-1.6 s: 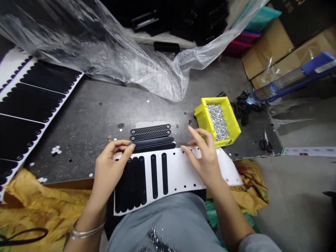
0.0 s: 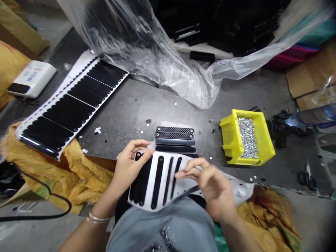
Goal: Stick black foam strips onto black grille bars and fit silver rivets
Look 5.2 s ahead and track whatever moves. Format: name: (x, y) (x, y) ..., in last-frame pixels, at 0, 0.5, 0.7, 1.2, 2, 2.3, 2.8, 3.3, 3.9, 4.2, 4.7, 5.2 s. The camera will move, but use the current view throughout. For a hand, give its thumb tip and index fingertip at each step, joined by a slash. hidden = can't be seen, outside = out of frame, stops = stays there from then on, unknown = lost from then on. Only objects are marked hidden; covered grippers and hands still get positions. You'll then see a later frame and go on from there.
white backing sheet: (181, 181) (179, 178) (179, 178) (179, 178) (179, 178) (179, 178) (179, 178) (197, 184) (174, 179) stops
black foam strip: (192, 174) (180, 138) (176, 136) (166, 133) (167, 135) stops
black foam strip: hidden hidden hidden hidden hidden hidden hidden (153, 167) (173, 128) (164, 129) (169, 129) (173, 128)
left hand: (153, 150)/(149, 145) (149, 138)/(151, 135) (150, 138)/(150, 136) (153, 135)/(155, 134) (156, 134)/(155, 138) (156, 133)/(153, 138) (157, 133)/(153, 138) (155, 141)/(151, 130) (150, 129)/(155, 125) (153, 127)/(157, 127) (157, 127)/(157, 130) (155, 126)/(155, 130)
right hand: (202, 207)/(197, 187) (171, 148)/(177, 133) (177, 143)/(175, 127) (172, 136)/(163, 131) (168, 138)/(162, 136) (187, 135)/(183, 135) (186, 133)/(183, 135) (158, 163)/(153, 153) (175, 129)/(167, 120) (162, 131)/(159, 130) (176, 130)/(173, 127) (189, 128)/(187, 124)

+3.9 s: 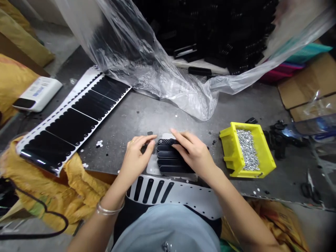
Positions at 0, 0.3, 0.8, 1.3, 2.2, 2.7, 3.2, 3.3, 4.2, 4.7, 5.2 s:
white backing sheet: (177, 195) (177, 195) (177, 195) (177, 195) (177, 195) (178, 196) (190, 185) (184, 188) (178, 190) stops
black foam strip: (176, 142) (166, 142) (171, 142) (175, 141) hidden hidden hidden hidden hidden hidden hidden
black foam strip: (167, 193) (167, 193) (167, 193) (167, 193) (167, 193) (167, 193) (179, 208) (185, 203) (169, 166) (177, 166) (178, 166)
left hand: (153, 142)/(157, 138) (155, 139)/(159, 140) (159, 140)/(159, 143) (158, 139)/(157, 142) (152, 184)/(147, 156) (173, 186)/(173, 193) (174, 181)/(176, 166) (175, 180)/(180, 169) (156, 163)/(159, 167) (159, 163)/(158, 167) (160, 167)/(156, 166)
right hand: (177, 143)/(170, 134) (165, 144)/(161, 143) (179, 143)/(176, 140) (191, 141)/(188, 137) (165, 178)/(168, 136) (191, 193)/(186, 187) (185, 202)/(177, 196) (195, 209)/(192, 208) (171, 172)/(166, 169) (188, 170)/(183, 163) (200, 169)/(195, 164)

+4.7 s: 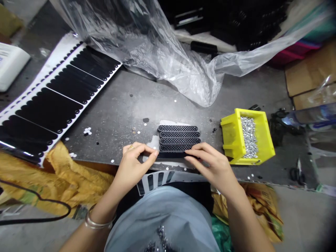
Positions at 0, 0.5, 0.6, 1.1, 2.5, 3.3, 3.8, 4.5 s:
white backing sheet: (173, 176) (173, 176) (173, 176) (175, 178) (180, 177) (181, 189) (187, 166) (188, 176)
black foam strip: (161, 179) (161, 179) (161, 179) (178, 190) (177, 147) (182, 147) stops
black foam strip: (145, 181) (145, 181) (145, 181) (145, 181) (145, 181) (169, 189) (168, 185) (207, 151)
left hand: (156, 152)/(155, 156) (156, 156)/(152, 155) (165, 173)/(159, 167) (169, 171)/(168, 178) (161, 144)/(158, 150) (177, 164)/(172, 167) (166, 156)/(162, 163) (160, 153)/(159, 154)
right hand: (186, 158)/(181, 152) (199, 158)/(194, 152) (207, 174)/(202, 167) (193, 208)/(193, 203) (196, 147)/(192, 147) (186, 187)/(185, 180) (175, 197)/(173, 193) (204, 155)/(209, 148)

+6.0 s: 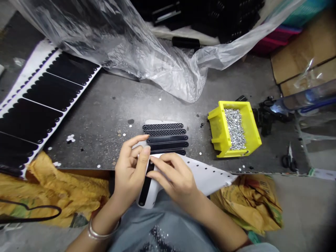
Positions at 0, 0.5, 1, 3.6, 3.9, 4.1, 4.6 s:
white backing sheet: (197, 175) (167, 171) (160, 171) hidden hidden hidden hidden
set of black grille bars: (165, 139) (165, 139) (165, 139) (165, 139) (165, 139) (165, 139) (167, 151)
black foam strip: (168, 153) (168, 153) (168, 153) (168, 153) (168, 153) (168, 153) (170, 165)
black foam strip: (168, 146) (168, 146) (168, 146) (168, 146) (168, 146) (168, 146) (172, 157)
black foam strip: (167, 139) (167, 139) (167, 139) (167, 139) (167, 139) (167, 139) (173, 150)
black foam strip: (146, 183) (189, 168) (157, 137) (167, 134) (167, 134) (167, 134) (172, 143)
black foam strip: hidden hidden hidden hidden (197, 169) (199, 181) (216, 164)
left hand: (148, 149)/(148, 138) (138, 140)/(133, 133) (142, 136)/(146, 135) (209, 240)/(204, 201) (181, 215)/(184, 167) (190, 232)/(195, 178) (173, 164)/(179, 137)
right hand: (152, 176)/(148, 162) (182, 170)/(182, 164) (153, 138)/(149, 137) unknown

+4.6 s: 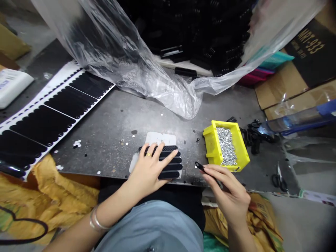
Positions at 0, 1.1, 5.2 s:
set of black grille bars: (165, 162) (155, 161) hidden
black foam strip: (167, 175) (153, 173) hidden
black foam strip: (169, 167) (153, 166) hidden
black foam strip: (171, 160) (152, 160) hidden
black foam strip: (171, 154) (149, 154) hidden
black foam strip: (209, 175) (151, 148) hidden
left hand: (170, 175)/(177, 149) (140, 148)/(140, 152) (113, 153)/(110, 142)
right hand: (205, 176)/(202, 170) (156, 154)/(150, 148) (164, 75)/(166, 67)

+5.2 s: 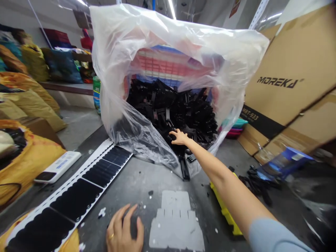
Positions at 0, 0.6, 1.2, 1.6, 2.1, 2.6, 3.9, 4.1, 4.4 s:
pair of black grille bars: (176, 140) (179, 199) (178, 217) (176, 218) (178, 217) (171, 238) (184, 227) (186, 227) (187, 226)
black grille bar: hidden hidden (200, 214) (181, 201) (177, 204) (169, 223) (183, 213) stops
black grille bar: hidden (191, 194) (191, 194) (191, 194) (185, 191) (187, 192) (182, 198) stops
left hand: (137, 219)/(136, 206) (146, 178)/(152, 169) (174, 224)/(170, 206) (167, 227)/(165, 209) (179, 228)/(174, 202) outside/(162, 199) (181, 239)/(176, 194) (184, 240)/(178, 194) (184, 234)/(180, 194)
right hand: (171, 141)/(172, 135) (186, 217)/(175, 203) (217, 236)/(209, 216) (200, 211)/(192, 199) (198, 211)/(190, 196) (178, 243)/(166, 206) (230, 196)/(221, 189) (238, 202)/(235, 201) (232, 190)/(231, 191)

